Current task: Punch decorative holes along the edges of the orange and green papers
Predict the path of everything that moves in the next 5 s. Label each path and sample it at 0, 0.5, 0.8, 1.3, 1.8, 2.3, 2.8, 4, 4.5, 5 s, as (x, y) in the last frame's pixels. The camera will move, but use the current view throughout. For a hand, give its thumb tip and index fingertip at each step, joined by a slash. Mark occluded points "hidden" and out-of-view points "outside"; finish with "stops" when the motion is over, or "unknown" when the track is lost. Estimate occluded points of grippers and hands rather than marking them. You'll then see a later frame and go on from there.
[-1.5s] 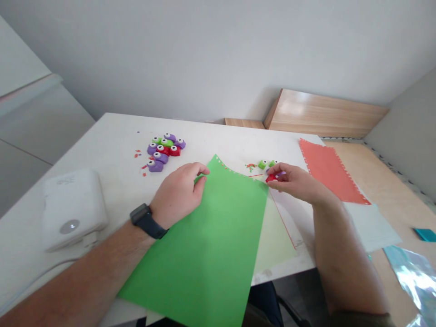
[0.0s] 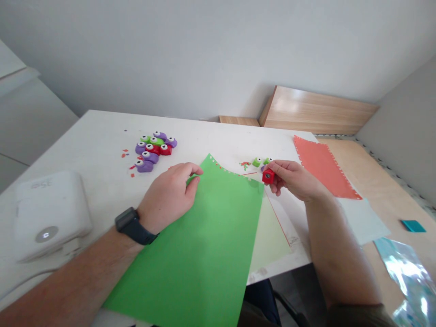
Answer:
bright green paper sheet: (198, 245) (198, 245) (198, 245) (198, 246) (205, 247) (211, 255) (212, 258) (202, 242) (204, 235) (211, 202)
purple craft punch: (144, 165) (144, 165) (144, 165) (144, 165) (144, 165) (144, 165) (138, 165) (259, 163) (262, 171) (266, 165)
left hand: (198, 178)/(202, 175) (197, 179)/(202, 175) (198, 179)/(202, 175) (197, 179)/(201, 176) (197, 182)/(202, 179) (207, 186)/(204, 178) (210, 187)/(207, 176) (196, 174)/(198, 170) (196, 170)/(195, 162) (201, 180)/(199, 170)
right hand: (268, 164)/(267, 177) (263, 171)/(265, 178) (264, 171)/(266, 177) (267, 169)/(273, 174) (259, 160)/(262, 160) (149, 165)/(148, 157) (141, 166)/(136, 159) (258, 168)/(256, 159) (261, 180)/(256, 172) (265, 168)/(260, 162)

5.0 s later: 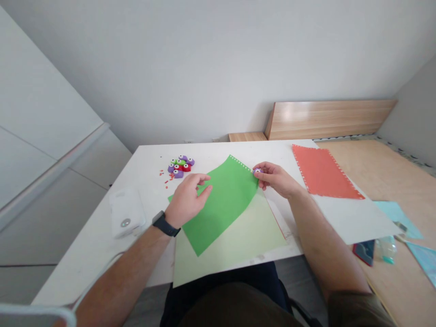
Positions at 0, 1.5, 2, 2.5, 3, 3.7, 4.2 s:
bright green paper sheet: (218, 202) (210, 193) (210, 198) (209, 200) (210, 200) (215, 204) (214, 206)
purple craft punch: (258, 172) (256, 178) (254, 183) (254, 185) stops
left hand: (210, 186)/(209, 179) (211, 219)/(214, 218) (214, 227)/(216, 225) (225, 230)/(219, 220) (225, 227)/(220, 215) (207, 189)/(200, 182) (205, 164)/(200, 160)
right hand: (255, 174)/(255, 170) (256, 182)/(253, 178) (255, 188)/(252, 182) (254, 190)/(251, 185) (253, 191)/(251, 186) (254, 192)/(252, 187) (255, 195)/(253, 189)

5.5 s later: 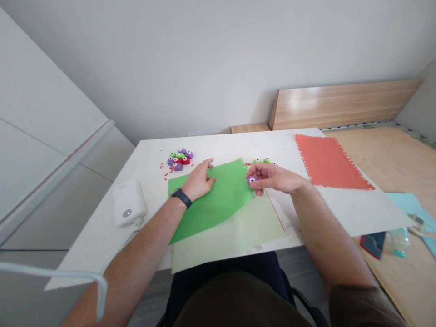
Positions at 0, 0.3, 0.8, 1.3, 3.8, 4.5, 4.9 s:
bright green paper sheet: (211, 200) (212, 199) (204, 198) (203, 192) (190, 166) (184, 170) (183, 172)
purple craft punch: (251, 180) (252, 178) (253, 171) (256, 177) (243, 173) (238, 172) (239, 168)
left hand: (215, 179)/(214, 160) (218, 179)/(215, 169) (244, 217)/(252, 226) (223, 194)/(227, 200) (214, 187)/(214, 175) (214, 183)/(212, 171) (215, 181)/(212, 168)
right hand: (250, 186)/(250, 180) (250, 183)/(250, 177) (255, 178)/(250, 170) (259, 183)/(252, 174) (236, 176)/(237, 175) (239, 167)/(234, 168) (238, 169)/(235, 168)

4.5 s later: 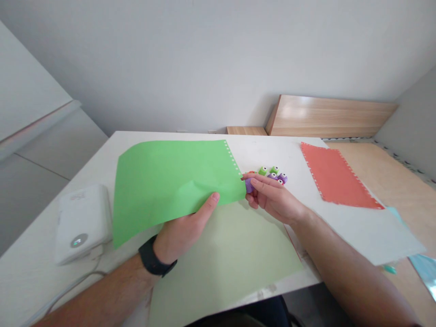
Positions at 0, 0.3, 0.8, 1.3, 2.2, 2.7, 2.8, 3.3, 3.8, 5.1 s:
right hand: (252, 180)/(243, 180) (251, 183)/(245, 179) (252, 180)/(247, 177) (252, 181)/(248, 180) (247, 192)/(243, 188) (244, 193)/(242, 195) stops

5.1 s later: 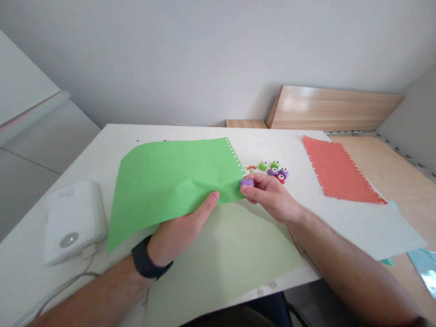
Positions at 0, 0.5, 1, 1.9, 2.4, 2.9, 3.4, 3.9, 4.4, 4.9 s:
bright green paper sheet: hidden (177, 181) (173, 179) (174, 178) (174, 178) (171, 180) (170, 180) (167, 180) (166, 178) (165, 176)
purple craft punch: (247, 184) (247, 185) (246, 184) (245, 185) (244, 185) (242, 186) (238, 191) stops
right hand: (243, 189)/(242, 189) (242, 189)/(241, 188) (243, 186)/(241, 189) (243, 190)/(240, 189) (242, 190)/(241, 186) (242, 190)/(239, 187) (239, 193)/(236, 192) stops

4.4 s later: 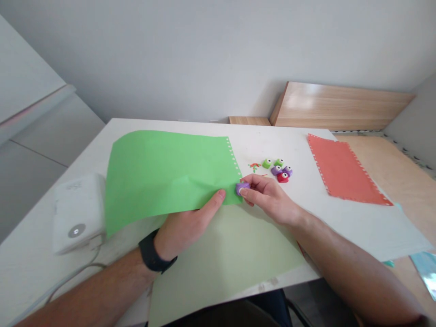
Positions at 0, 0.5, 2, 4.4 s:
purple craft punch: (243, 188) (242, 188) (255, 173) (275, 158)
left hand: (223, 197)/(221, 191) (223, 195)/(219, 198) (220, 193)/(216, 194) (210, 183)/(203, 205)
right hand: (239, 191)/(241, 192) (242, 190)/(238, 188) (259, 169)/(254, 167) (275, 155)/(270, 159)

